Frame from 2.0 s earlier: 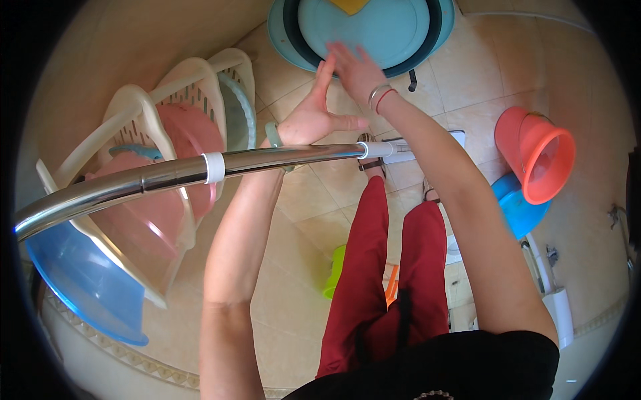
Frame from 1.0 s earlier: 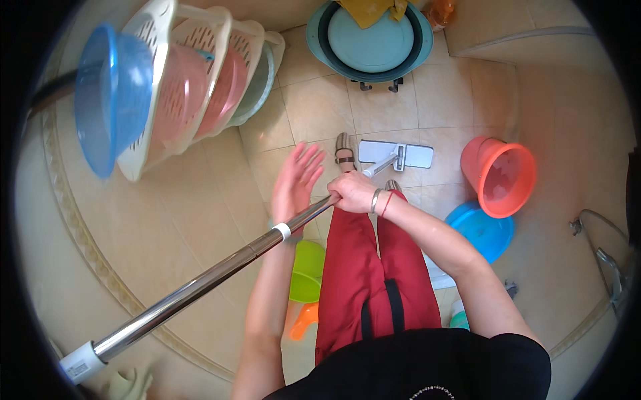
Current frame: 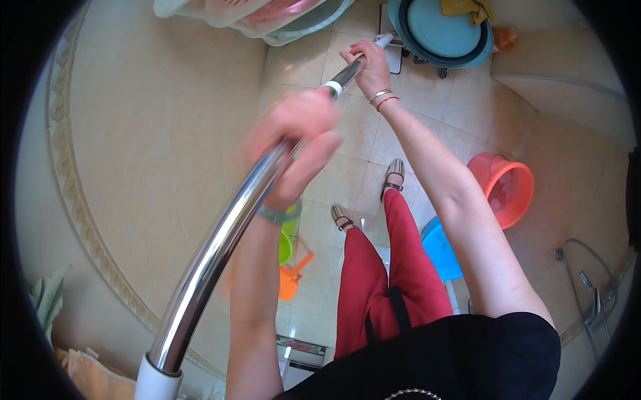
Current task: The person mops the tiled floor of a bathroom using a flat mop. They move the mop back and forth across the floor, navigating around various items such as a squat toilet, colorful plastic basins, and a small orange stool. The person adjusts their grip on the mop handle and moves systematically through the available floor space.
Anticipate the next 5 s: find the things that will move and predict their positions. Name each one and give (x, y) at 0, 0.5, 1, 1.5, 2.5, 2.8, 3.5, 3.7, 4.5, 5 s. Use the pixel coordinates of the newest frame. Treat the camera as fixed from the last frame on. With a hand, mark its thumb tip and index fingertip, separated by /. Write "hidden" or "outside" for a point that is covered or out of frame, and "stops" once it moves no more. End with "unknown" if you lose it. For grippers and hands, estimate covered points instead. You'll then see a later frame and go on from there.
flat mop with chrome handle: (332, 90) (335, 91) (319, 126) (264, 179) (238, 256) (238, 216) (245, 318) (250, 318) (305, 166) (316, 260)
left hand: (342, 131)/(326, 136) (341, 123)/(323, 136) (303, 149)/(298, 172) (240, 210)/(251, 230) (234, 296)/(234, 304) (234, 244)/(234, 257) (242, 332)/(248, 345) (243, 336)/(248, 348) (278, 252)/(284, 241) (276, 320)/(280, 330)
right hand: (341, 57)/(353, 54) (350, 53)/(351, 56) (339, 75)/(343, 78) (287, 119)/(289, 119) (279, 180)/(282, 177) (260, 166)/(261, 164) (278, 267)/(280, 269) (283, 267)/(285, 268) (316, 134)/(320, 134) (325, 201)/(332, 205)

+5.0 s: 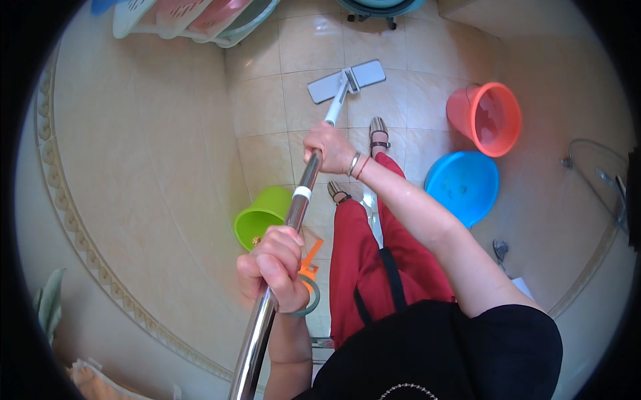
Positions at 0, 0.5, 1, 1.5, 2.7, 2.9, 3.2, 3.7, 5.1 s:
flat mop with chrome handle: (302, 193) (314, 233) (455, 94) (451, 105) (357, 242) (387, 225) (337, 246) (277, 277) (238, 264)
left hand: (263, 255)/(275, 273) (297, 311)/(294, 315) (495, 160)/(474, 147) (480, 162)/(463, 187) (326, 340)/(317, 340) (370, 309)/(353, 311) (314, 335)/(295, 333) (276, 365)/(258, 362) (233, 330)/(239, 336)
right hand: (307, 154)/(315, 155) (320, 184)/(327, 186) (432, 66)/(436, 72) (423, 77)/(428, 81) (359, 191)/(361, 196) (385, 177)/(393, 183) (340, 197)/(350, 203) (278, 232)/(288, 231) (246, 217)/(246, 219)

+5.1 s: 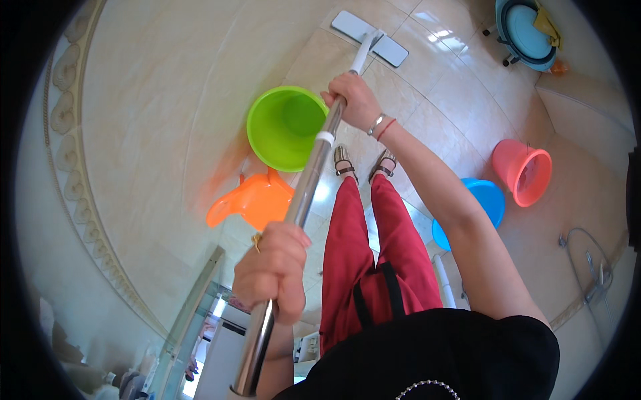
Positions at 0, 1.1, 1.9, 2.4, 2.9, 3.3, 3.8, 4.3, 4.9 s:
flat mop with chrome handle: (324, 139) (280, 186) (274, 178) (288, 192) (305, 207) (270, 143) (235, 171) (238, 197) (279, 229)
left hand: (287, 272)/(279, 289) (234, 330)/(254, 342) (235, 296)/(254, 303) (221, 316)/(251, 330) (249, 355)/(243, 360) (240, 302)/(203, 305) (170, 296)/(163, 312) (158, 300)/(174, 315) (202, 317)/(212, 335)
right hand: (331, 97)/(335, 99) (297, 138)/(304, 135) (284, 130)/(287, 128) (303, 145)/(306, 145) (324, 153)/(331, 154) (287, 102)/(301, 105) (270, 134)/(270, 134) (275, 157)/(279, 157) (314, 189)/(320, 187)

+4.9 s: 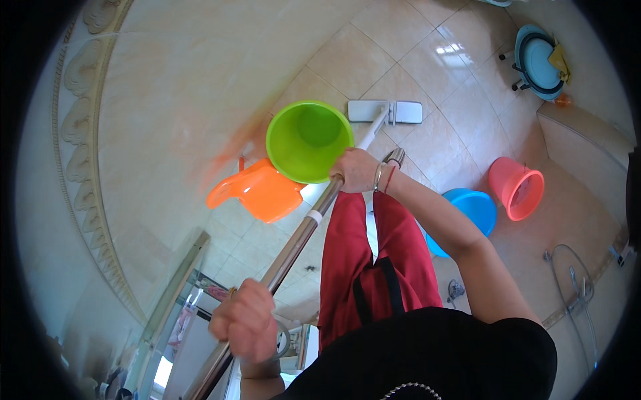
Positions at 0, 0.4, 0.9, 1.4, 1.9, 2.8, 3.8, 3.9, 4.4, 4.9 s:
flat mop with chrome handle: (314, 216) (285, 192) (316, 211) (334, 218) (294, 169) (391, 188) (427, 168) (419, 190) (487, 154) (495, 142)
left hand: (240, 313)/(246, 334) (232, 321)/(254, 333) (247, 339)/(272, 344) (249, 346)/(275, 359) (237, 312)/(268, 315) (399, 294)/(347, 319) (488, 284)/(428, 307) (469, 313)/(420, 333) (524, 276)/(507, 278) (541, 216)/(520, 225)
right hand: (337, 181)/(343, 179) (297, 149)/(302, 143) (325, 164)/(330, 163) (349, 174)/(349, 173) (306, 125)/(309, 122) (385, 160)/(387, 160) (402, 129)/(408, 141) (393, 147)/(401, 159) (456, 111)/(460, 121) (466, 107)/(470, 116)

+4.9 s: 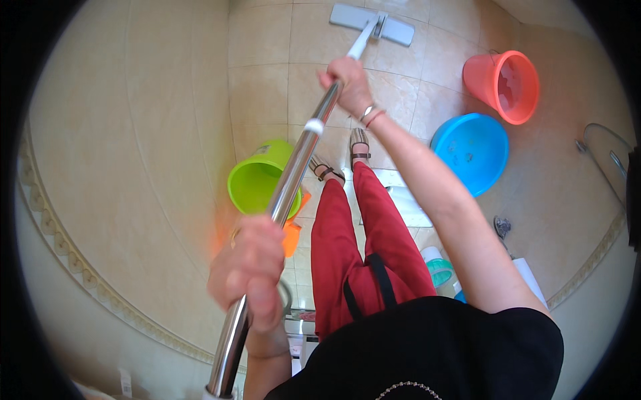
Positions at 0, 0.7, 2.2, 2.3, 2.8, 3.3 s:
flat mop with chrome handle: (314, 127) (281, 181) (223, 202) (219, 201) (214, 252) (251, 275)
left hand: (270, 282)/(264, 291) (244, 391)/(240, 377) (221, 328)/(229, 338) (213, 321)/(223, 330) (198, 348)/(215, 356) (221, 367)/(238, 374)
right hand: (322, 77)/(332, 83) (291, 115)/(309, 115) (239, 139)/(238, 140) (236, 141)/(235, 142) (228, 195)/(228, 194) (271, 216)/(274, 213)

